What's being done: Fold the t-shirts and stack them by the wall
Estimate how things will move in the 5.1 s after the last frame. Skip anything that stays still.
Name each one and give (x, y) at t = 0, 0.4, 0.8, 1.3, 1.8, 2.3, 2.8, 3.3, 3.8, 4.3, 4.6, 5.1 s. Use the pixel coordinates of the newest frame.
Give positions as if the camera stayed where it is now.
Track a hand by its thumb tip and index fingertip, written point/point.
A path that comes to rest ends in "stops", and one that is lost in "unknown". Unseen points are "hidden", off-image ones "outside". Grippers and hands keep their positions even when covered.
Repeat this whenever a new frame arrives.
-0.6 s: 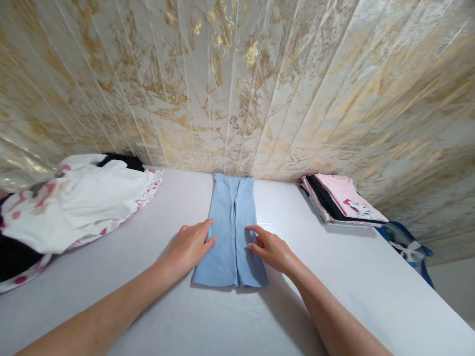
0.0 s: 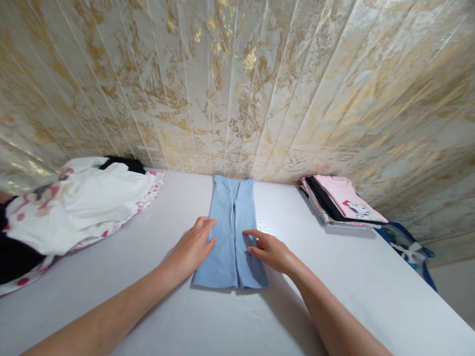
light blue t-shirt: (232, 231) (232, 231) (234, 232) (233, 231) (234, 230) (234, 231) (234, 233) (233, 272) (226, 273) (226, 270) (226, 270) (227, 258)
left hand: (213, 237)/(218, 223) (214, 238)/(218, 224) (223, 247)/(229, 237) (230, 256)/(228, 268) (223, 232)/(228, 238) (216, 260)/(234, 249) (209, 273)/(222, 271) (219, 333)/(231, 341) (218, 240)/(217, 240) (214, 234)/(214, 234) (212, 236)/(213, 232) (207, 219)/(206, 219)
right hand: (250, 249)/(244, 234) (250, 248)/(244, 234) (250, 249)/(244, 234) (255, 257)/(244, 259) (259, 254)/(247, 256) (264, 263)/(242, 263) (265, 271)/(254, 267) (268, 324)/(253, 326) (248, 239)/(250, 240) (253, 238)/(256, 243) (253, 240)/(256, 240) (258, 225)/(257, 229)

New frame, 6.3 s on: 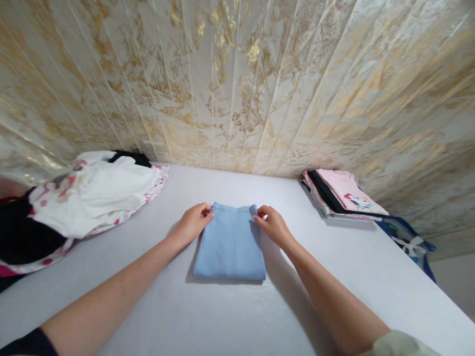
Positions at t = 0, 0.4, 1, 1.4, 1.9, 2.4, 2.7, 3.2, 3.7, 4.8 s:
light blue t-shirt: (231, 243) (230, 238) (230, 234) (231, 234) (231, 234) (233, 230) (248, 176) (236, 217) (235, 239) (231, 231)
left hand: (214, 215)/(212, 216) (216, 208)/(213, 211) (209, 207)/(209, 203) (210, 208)/(209, 202) (208, 203)/(205, 200) (222, 199)/(217, 199) (226, 171)/(225, 164) (203, 221)/(213, 220) (225, 263)/(234, 272) (248, 256)/(250, 235)
right hand: (254, 217)/(256, 218) (254, 212)/(257, 216) (255, 213)/(253, 204) (259, 214)/(256, 204) (256, 210)/(258, 206) (256, 205)/(260, 205) (276, 183)/(280, 180) (280, 229)/(272, 221) (275, 228)/(268, 216) (268, 233)/(260, 229)

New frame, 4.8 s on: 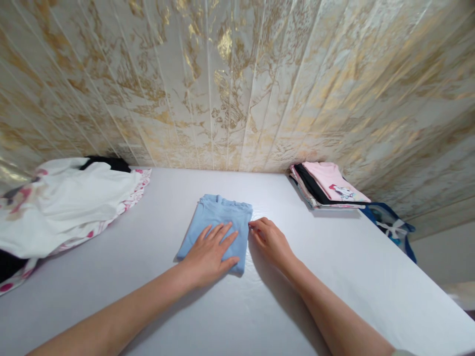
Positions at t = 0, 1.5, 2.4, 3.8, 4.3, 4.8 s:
left hand: (235, 256)/(238, 235) (246, 208)/(246, 208) (245, 204)/(245, 205) (246, 209)/(245, 208) (246, 209)/(245, 208) (200, 194)/(203, 194)
right hand: (255, 230)/(248, 227) (251, 212)/(252, 214) (247, 210)/(249, 212) (248, 218)/(252, 223) (249, 215)/(250, 218) (250, 212)/(246, 212)

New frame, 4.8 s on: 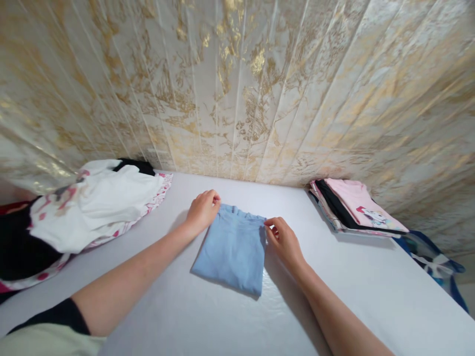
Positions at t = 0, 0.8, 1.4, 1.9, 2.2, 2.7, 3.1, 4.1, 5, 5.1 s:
left hand: (219, 203)/(221, 203) (213, 214)/(216, 212) (216, 214)/(219, 210) (221, 214)/(222, 210) (221, 213)/(221, 216) (215, 209)/(218, 214) (218, 215)/(218, 212) (223, 222)/(225, 211) (239, 243)/(241, 226) (242, 251)/(243, 230)
right hand: (268, 228)/(265, 227) (224, 214)/(222, 212) (225, 208)/(225, 210) (224, 208)/(221, 201) (223, 208)/(221, 200) (222, 212)/(224, 210) (224, 211)/(225, 212) (244, 197)/(239, 197) (257, 236)/(259, 219) (258, 236)/(260, 219)

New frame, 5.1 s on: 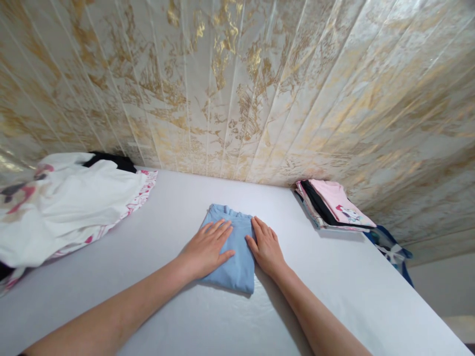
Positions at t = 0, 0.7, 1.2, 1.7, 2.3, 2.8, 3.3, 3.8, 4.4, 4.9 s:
light blue t-shirt: (227, 248) (224, 250) (228, 250) (249, 248) (252, 246) stops
left hand: (234, 252)/(235, 231) (216, 221)/(222, 206) (206, 221)/(209, 218) (214, 258)/(215, 262) (223, 262)/(227, 255) (229, 256)/(231, 257) (231, 259)/(233, 260) (232, 268)/(239, 268) (242, 270)/(247, 273) (240, 277)/(240, 274)
right hand: (249, 236)/(251, 219) (251, 230)/(251, 212) (249, 271)/(238, 273) (263, 259)/(251, 249) (252, 257)/(250, 256) (254, 247)/(254, 254) (254, 247)/(256, 255) (254, 248)/(255, 256) stops

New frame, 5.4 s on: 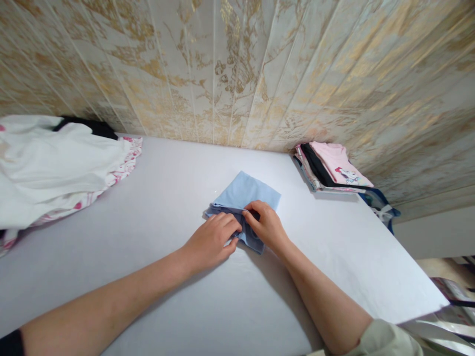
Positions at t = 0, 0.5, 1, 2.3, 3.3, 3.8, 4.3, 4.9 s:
left hand: (237, 238)/(240, 235) (235, 235)/(243, 234) (236, 227)/(239, 232) (227, 232)/(232, 234) (227, 228)/(229, 229) (227, 227)/(229, 228) (229, 228)/(230, 229) (230, 232)/(232, 228)
right hand: (245, 212)/(244, 215) (244, 211)/(243, 216) (245, 209)/(246, 218) (248, 213)/(246, 213) (236, 240)/(236, 232) (238, 237)/(238, 235) (241, 228)/(242, 231) (239, 228)/(239, 232)

